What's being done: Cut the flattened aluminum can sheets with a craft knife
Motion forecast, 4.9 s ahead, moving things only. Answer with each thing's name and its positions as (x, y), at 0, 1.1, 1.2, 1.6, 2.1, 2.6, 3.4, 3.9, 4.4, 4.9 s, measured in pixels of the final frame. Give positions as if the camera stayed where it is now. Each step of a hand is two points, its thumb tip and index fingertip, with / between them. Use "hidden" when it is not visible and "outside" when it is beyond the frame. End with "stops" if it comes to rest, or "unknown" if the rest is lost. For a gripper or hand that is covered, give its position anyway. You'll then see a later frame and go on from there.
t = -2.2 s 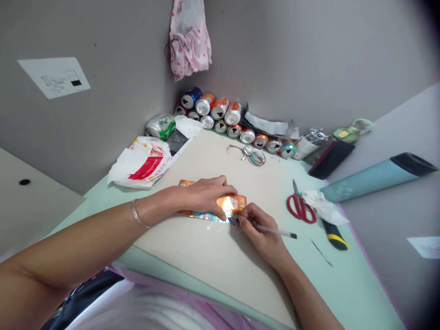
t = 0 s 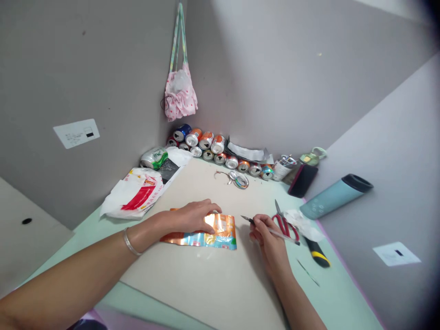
orange flattened aluminum can sheet: (203, 230) (202, 221) (201, 224) (211, 236) (224, 222) stops
clear pen with black grip: (270, 230) (273, 224) (262, 228) (247, 227) (263, 212) (258, 220) stops
left hand: (217, 227)/(220, 215) (216, 212)/(215, 203) (216, 212)/(215, 203) (210, 222)/(216, 212) (226, 232)/(230, 223) (230, 231)/(229, 224) (222, 237)/(227, 226) (221, 238)/(227, 226) (216, 237)/(226, 227) (218, 231)/(227, 227)
right hand: (254, 216)/(254, 222) (254, 208)/(247, 208) (246, 212)/(242, 210) (237, 221)/(236, 209) (250, 203)/(243, 200) (244, 210)/(243, 214) (242, 210)/(242, 213) (241, 210)/(241, 214) (241, 212)/(242, 218) (240, 213)/(241, 218)

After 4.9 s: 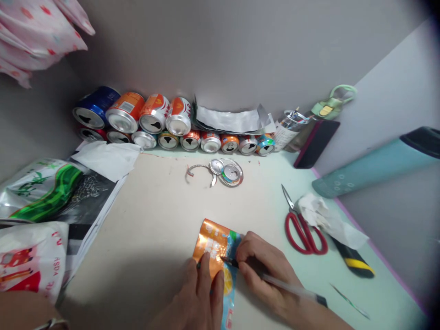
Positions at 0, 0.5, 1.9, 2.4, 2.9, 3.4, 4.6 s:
clear pen with black grip: (272, 280) (273, 279) (272, 281) (272, 278) (271, 280) (272, 283) (284, 255)
right hand: (240, 259)/(244, 272) (240, 260)/(246, 276) (244, 256)/(244, 267) (244, 251)/(243, 261) (242, 255)/(242, 265) (242, 260)/(244, 271) (253, 235)/(256, 249)

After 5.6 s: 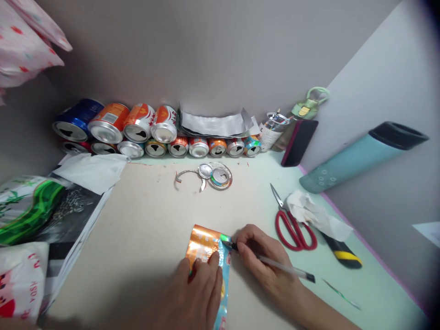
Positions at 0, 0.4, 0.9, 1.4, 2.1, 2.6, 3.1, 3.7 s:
clear pen with black grip: (267, 260) (268, 262) (270, 263) (271, 266) (272, 271) (271, 273) (272, 278) (272, 280)
left hand: (214, 308)/(222, 269) (214, 308)/(222, 270) (215, 306)/(221, 268) (211, 310)/(221, 273) (212, 307)/(222, 273) (213, 325)/(227, 286) (214, 326)/(227, 286) (215, 321)/(226, 284)
right hand: (240, 242)/(241, 253) (241, 243)/(244, 257) (242, 246)/(248, 261) (242, 249)/(249, 266) (243, 254)/(249, 272) (241, 258)/(248, 275) (241, 262)/(248, 280) (241, 262)/(247, 280)

